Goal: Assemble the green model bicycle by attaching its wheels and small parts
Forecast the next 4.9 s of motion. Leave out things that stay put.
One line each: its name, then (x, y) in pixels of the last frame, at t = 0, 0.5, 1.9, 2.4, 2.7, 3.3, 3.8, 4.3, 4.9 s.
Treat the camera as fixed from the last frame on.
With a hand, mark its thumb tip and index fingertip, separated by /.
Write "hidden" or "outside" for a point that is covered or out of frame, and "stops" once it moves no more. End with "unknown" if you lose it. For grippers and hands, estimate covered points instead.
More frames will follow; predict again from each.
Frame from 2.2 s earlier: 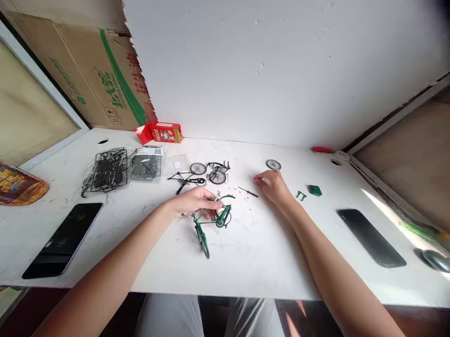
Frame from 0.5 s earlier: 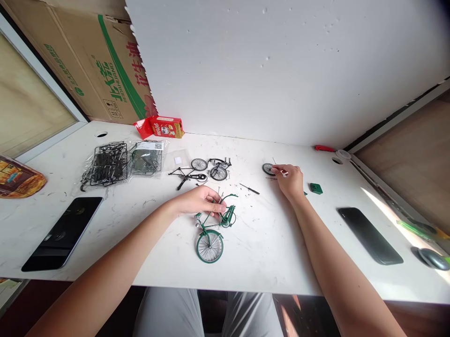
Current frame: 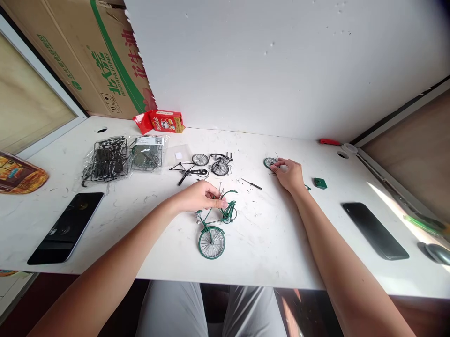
green spoked model wheel: hidden hidden hidden (253, 171) (253, 173) (249, 172) (240, 176) (231, 183) (231, 183)
left hand: (231, 206)/(224, 208) (228, 188)/(217, 201) (224, 176)/(219, 193) (223, 177)/(221, 190) (224, 178)/(221, 190) (224, 180)/(221, 190) (222, 175)/(222, 170) (230, 186)/(229, 192) (229, 185)/(227, 195)

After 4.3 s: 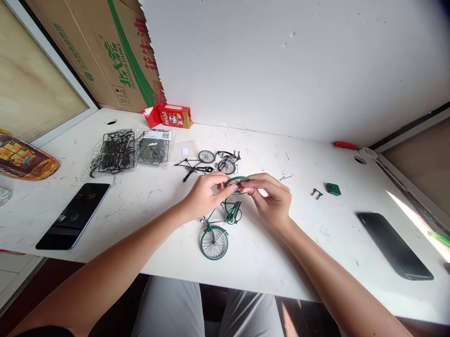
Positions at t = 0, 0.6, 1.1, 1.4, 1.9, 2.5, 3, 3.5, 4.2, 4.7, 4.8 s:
green model bicycle frame with front wheel: (219, 222) (219, 222) (219, 222) (219, 222) (219, 222) (220, 224) (225, 193) (229, 189) (230, 194) stops
green spoked model wheel: (239, 183) (239, 182) (246, 186) (246, 187) (249, 174) (264, 165) (266, 166) (250, 180) (251, 181) (249, 176) (251, 175)
left hand: (238, 186)/(235, 192) (236, 185)/(233, 195) (236, 191)/(245, 192) (235, 192)/(245, 191) (233, 187)/(235, 170) (232, 216)/(233, 206) (234, 181)/(232, 177) (237, 173)/(234, 170) (240, 177)/(237, 175) (237, 175)/(234, 172) (237, 175)/(234, 172)
right hand: (245, 188)/(242, 187) (239, 191)/(240, 190) (244, 191)/(259, 190) (244, 190)/(262, 183) (252, 179)/(254, 180) (277, 169)/(269, 165) (276, 168)/(280, 159) (258, 175)/(258, 175) (258, 173)/(258, 169) (253, 178)/(255, 175) (254, 176)/(256, 174)

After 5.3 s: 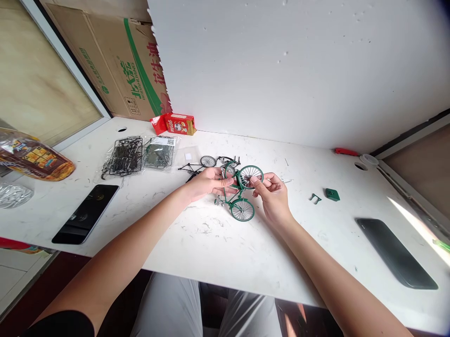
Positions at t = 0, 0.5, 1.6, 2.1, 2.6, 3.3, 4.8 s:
green model bicycle frame with front wheel: (235, 196) (235, 201) (237, 202) (243, 186) (252, 175) (246, 166) (246, 166)
green spoked model wheel: (251, 177) (247, 181) (242, 183) (238, 181) (244, 184) (238, 181) (240, 182)
left hand: (237, 181)/(233, 178) (239, 186)/(238, 187) (244, 186)/(245, 185) (244, 187)/(243, 174) (231, 164)/(241, 180) (238, 183)/(242, 177) (241, 186)/(240, 184)
right hand: (252, 179)/(260, 182) (248, 180)/(251, 184) (246, 184)/(248, 176) (247, 191)/(246, 182) (254, 184)/(248, 182) (251, 179)/(252, 178) (250, 179)/(248, 181)

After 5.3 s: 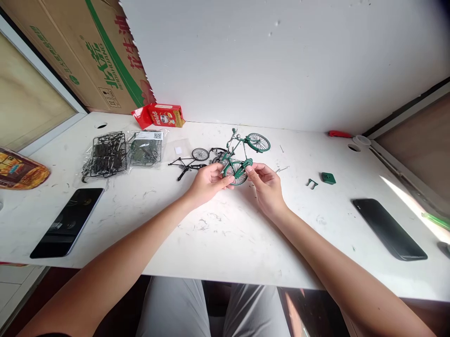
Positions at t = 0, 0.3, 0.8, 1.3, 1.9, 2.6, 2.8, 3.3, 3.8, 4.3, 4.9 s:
green model bicycle frame with front wheel: (243, 156) (242, 157) (241, 158) (237, 160) (230, 158) (237, 162) (235, 163) (239, 166) (232, 158) stops
green spoked model wheel: (236, 172) (237, 174) (236, 175) (234, 178) (230, 175) (226, 176) (225, 176) (225, 178) (219, 171) stops
thin metal wire stay: hidden hidden hidden hidden hidden (295, 167) (292, 166) (289, 164) hidden hidden (238, 178)
left hand: (236, 177)/(230, 174) (236, 176)/(230, 176) (237, 178)/(232, 176) (237, 180)/(232, 167) (233, 177)/(229, 170) (235, 181)/(232, 178) (234, 180)/(231, 176) (234, 181)/(232, 176) (227, 173)/(227, 168) (226, 171)/(225, 166) (226, 170)/(225, 165)
right hand: (248, 168)/(248, 168) (248, 167)/(248, 169) (248, 167)/(248, 170) (245, 171)/(246, 173) (289, 165)/(284, 166) (302, 171)/(290, 165) (299, 169)/(289, 169) (288, 159)/(287, 159) (262, 163)/(257, 158) (238, 185)/(234, 185) (239, 180)/(243, 161)

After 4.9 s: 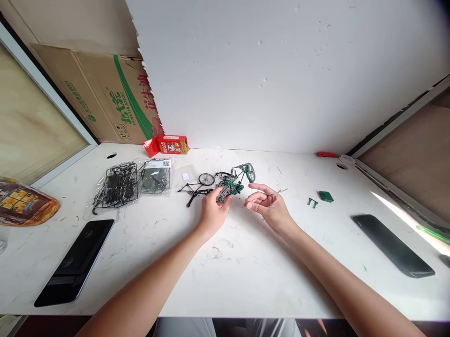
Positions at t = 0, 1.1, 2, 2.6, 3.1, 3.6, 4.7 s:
green spoked model wheel: (224, 194) hidden (234, 197) (234, 199) (229, 194) (233, 197) (234, 200)
right hand: (248, 205)/(249, 186) (253, 195)/(258, 180) (250, 198)/(254, 179) (245, 201)/(247, 192) (247, 196)/(247, 200) (245, 199)/(246, 205) (241, 207)/(252, 200)

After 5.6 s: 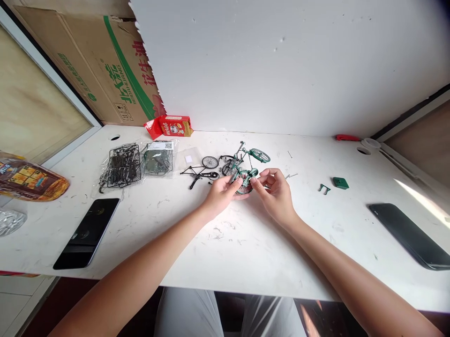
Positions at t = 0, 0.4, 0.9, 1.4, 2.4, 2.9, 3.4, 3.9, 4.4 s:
right hand: (252, 180)/(261, 176) (255, 176)/(256, 172) (253, 181)/(258, 170) (250, 184)/(257, 170) (254, 182)/(258, 172) (253, 185)/(257, 172) (289, 165)/(285, 167) (287, 176)/(281, 180) (280, 176)/(273, 179)

